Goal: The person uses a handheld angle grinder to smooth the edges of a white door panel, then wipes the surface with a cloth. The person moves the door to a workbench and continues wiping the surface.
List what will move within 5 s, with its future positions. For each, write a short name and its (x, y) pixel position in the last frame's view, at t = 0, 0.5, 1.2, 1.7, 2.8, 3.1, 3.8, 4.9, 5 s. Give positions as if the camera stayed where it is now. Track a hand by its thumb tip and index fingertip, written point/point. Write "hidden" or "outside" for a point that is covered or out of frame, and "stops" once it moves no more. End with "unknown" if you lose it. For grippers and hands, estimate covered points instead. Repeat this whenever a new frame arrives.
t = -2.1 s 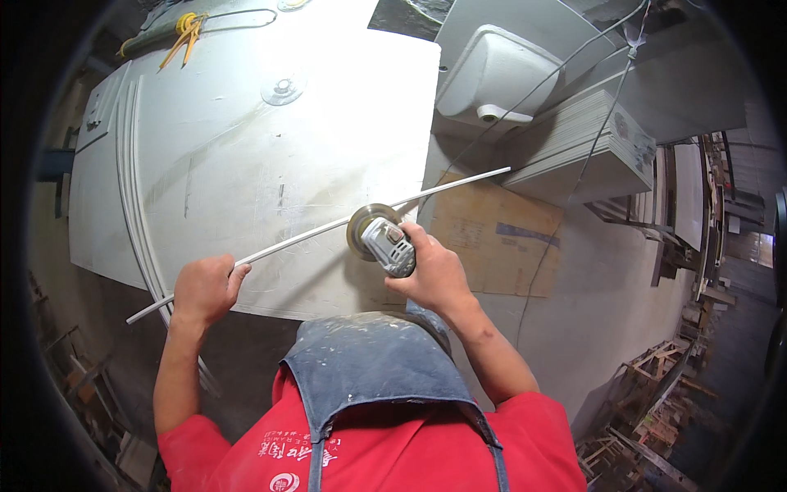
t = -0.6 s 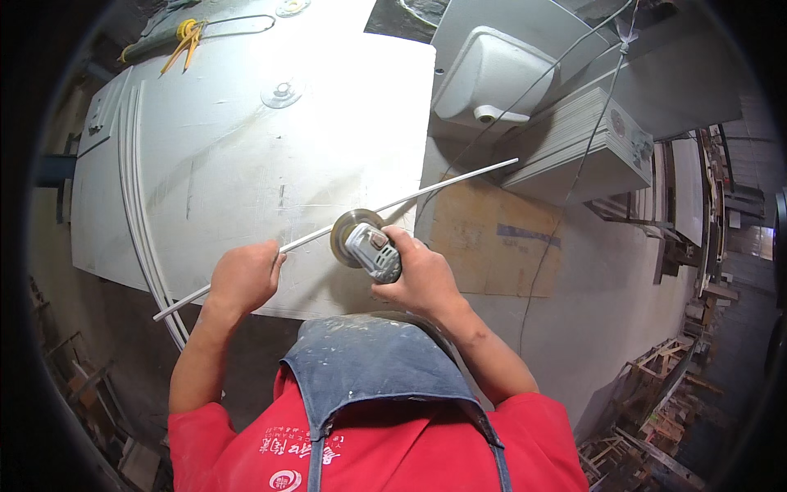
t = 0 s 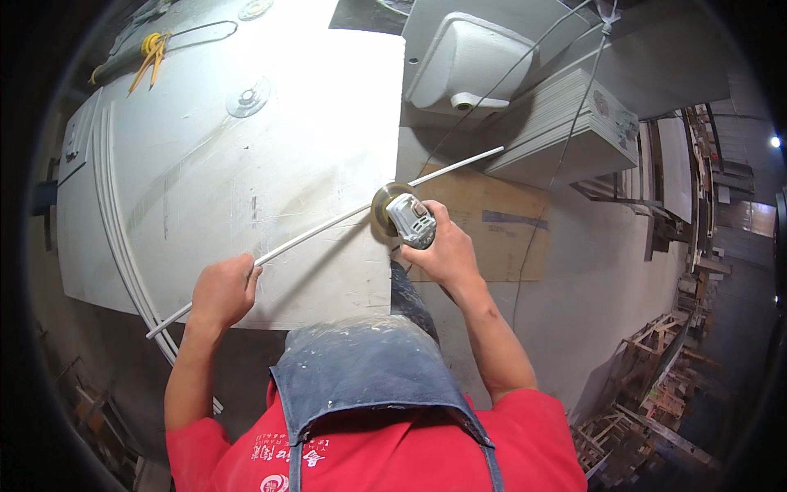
angle grinder: (411, 221) (448, 207) (404, 230) (446, 205) (452, 203) (473, 192) (448, 204) (492, 268) (496, 266)
long thin white strip: (322, 228) (323, 224) (295, 242) (299, 236) (288, 243) (289, 239) (275, 247) (186, 211) (182, 203)
left hand: (257, 271)/(244, 275) (251, 270)/(238, 275) (198, 307)/(188, 313) (199, 302)/(189, 307) (176, 316)/(163, 326) (175, 315)/(162, 323) (161, 327)/(150, 335) unknown
right hand: (407, 249)/(427, 205) (437, 227)/(462, 196) (401, 259)/(418, 213) (437, 228)/(460, 194) (441, 222)/(465, 190) (459, 211)/(485, 186) (438, 225)/(463, 192) (502, 242)/(516, 230) (508, 249)/(522, 238)

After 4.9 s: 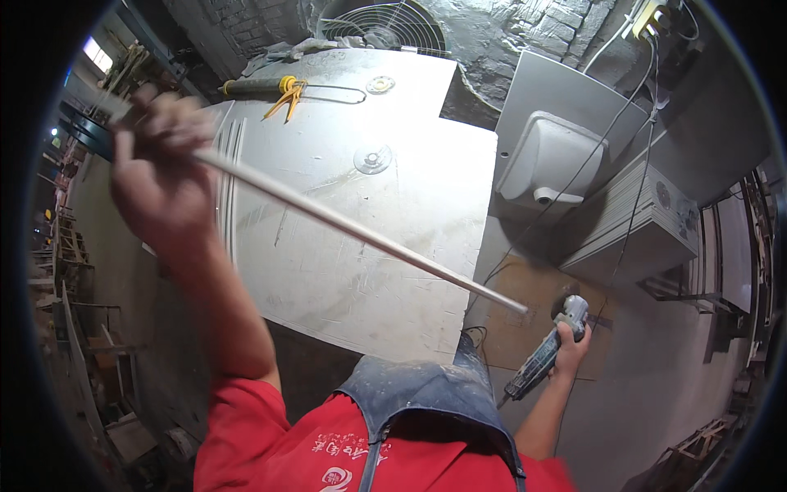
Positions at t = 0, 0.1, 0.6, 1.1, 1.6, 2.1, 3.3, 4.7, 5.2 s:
angle grinder: (550, 348) (553, 348) (466, 290) (366, 288) (442, 281) (405, 291) (443, 289) (528, 307) (528, 314)
long thin white strip: (338, 221) (308, 225) (305, 249) (313, 266) (325, 261) (328, 267) (321, 278) (292, 265) (226, 241)
left hand: (158, 126)/(198, 144) (118, 164)/(137, 155) (194, 241)/(213, 238) (193, 267)/(214, 260) (202, 257)/(223, 254) (192, 256)/(209, 258) (169, 257)/(184, 259) (188, 281)/(195, 284) (227, 321)/(231, 306)
right hand: (562, 324)/(576, 316) (566, 331)/(580, 323) (456, 313)/(483, 269) (374, 319)/(379, 265) (439, 306)/(457, 268) (411, 319)/(425, 275) (443, 313)/(460, 278) (524, 290)/(537, 281) (550, 294)/(520, 299)

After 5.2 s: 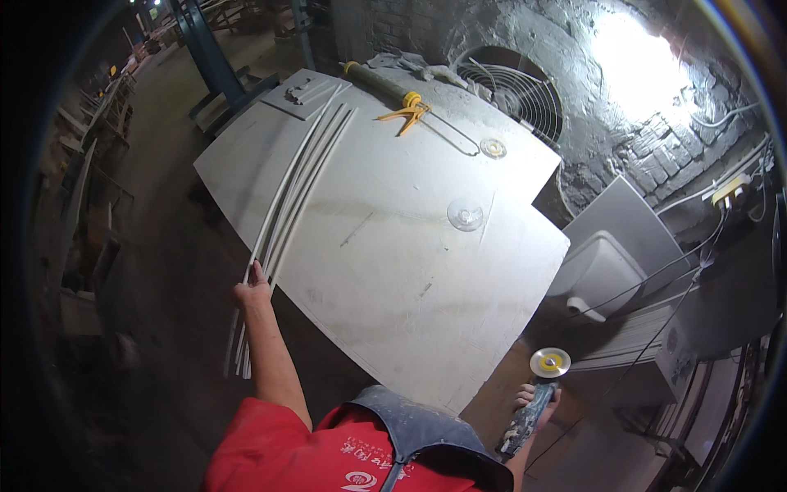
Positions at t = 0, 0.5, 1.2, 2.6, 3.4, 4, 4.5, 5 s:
angle grinder: (535, 401) (475, 325) (459, 316) (478, 349) hidden hidden hidden hidden
long thin white strip: (273, 207) (278, 192) (262, 194) hidden hidden hidden hidden hidden
left hand: (237, 283)/(248, 270) (248, 268)/(261, 257) (228, 282)/(241, 276) unknown
right hand: (558, 389)/(532, 385) (486, 330)/(465, 332) (484, 378)/(483, 353) (518, 379)/(519, 355) (120, 391)/(117, 371) unknown

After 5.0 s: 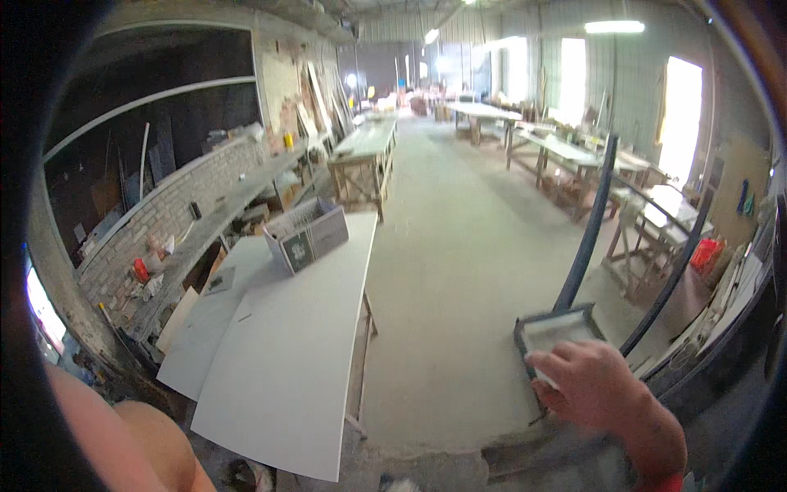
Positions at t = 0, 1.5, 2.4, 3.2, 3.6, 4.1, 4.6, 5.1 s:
left hand: (260, 344)/(257, 317) (448, 119)/(452, 121) (425, 96)/(428, 97) (394, 119)/(391, 119) (378, 144)/(375, 143) (388, 143)/(390, 145) (395, 133)/(396, 135) (395, 130)/(395, 132)
right hand: (546, 388)/(540, 366) (461, 185)/(460, 186) (434, 143)/(434, 145) (418, 137)/(419, 138) (401, 121)/(400, 121) (378, 120)/(377, 120) (367, 112)/(365, 113) (368, 121)/(366, 121)

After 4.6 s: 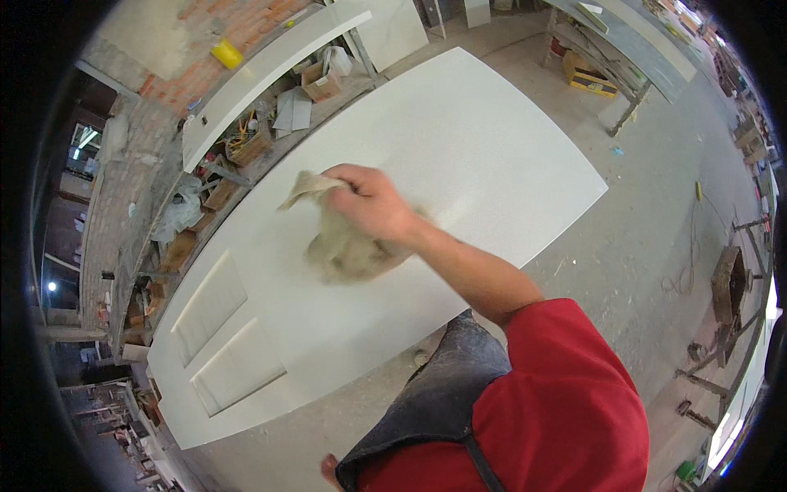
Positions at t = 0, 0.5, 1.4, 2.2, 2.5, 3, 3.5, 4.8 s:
beige cloth: (353, 234) (377, 233) (518, 119) (542, 160) (376, 298) (223, 406) (169, 341) (179, 408)
left hand: (318, 447)/(315, 447) (335, 443)/(332, 443) (351, 462)/(347, 462) (384, 491)/(388, 491) (388, 477)/(392, 476) (318, 481)/(323, 480) (277, 488)/(281, 488) (176, 444)/(174, 440)
right hand: (329, 198)/(321, 186) (390, 198)/(413, 159) (508, 138)/(522, 125) (542, 180)/(552, 150) (400, 329)/(383, 295) (247, 424)/(227, 409) (182, 345)/(175, 324) (193, 431)/(182, 418)

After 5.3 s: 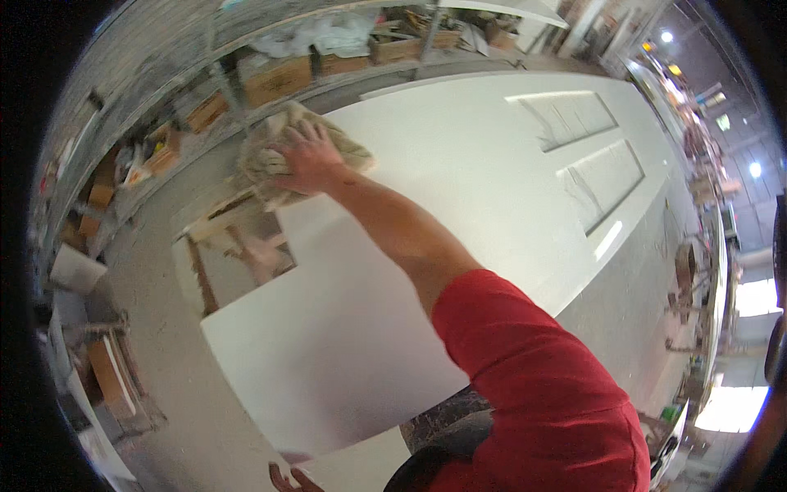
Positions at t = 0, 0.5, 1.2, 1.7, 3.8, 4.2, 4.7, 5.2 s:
beige cloth: (295, 154) (424, 98) (537, 87) (487, 85) (601, 193) (642, 155) (591, 140) (547, 154)
left hand: (288, 467)/(273, 463) (310, 453)/(279, 453) (452, 441)/(432, 450) (438, 447)/(418, 457) (473, 395)/(464, 394) (533, 327)/(519, 326) (528, 236)/(514, 222) (530, 218)/(511, 205)
right hand: (272, 182)/(274, 141) (407, 105)/(412, 80) (544, 89)/(543, 86) (483, 88)/(475, 71) (617, 227)/(616, 205) (641, 163)/(642, 158) (594, 158)/(586, 141) (559, 172)/(549, 159)

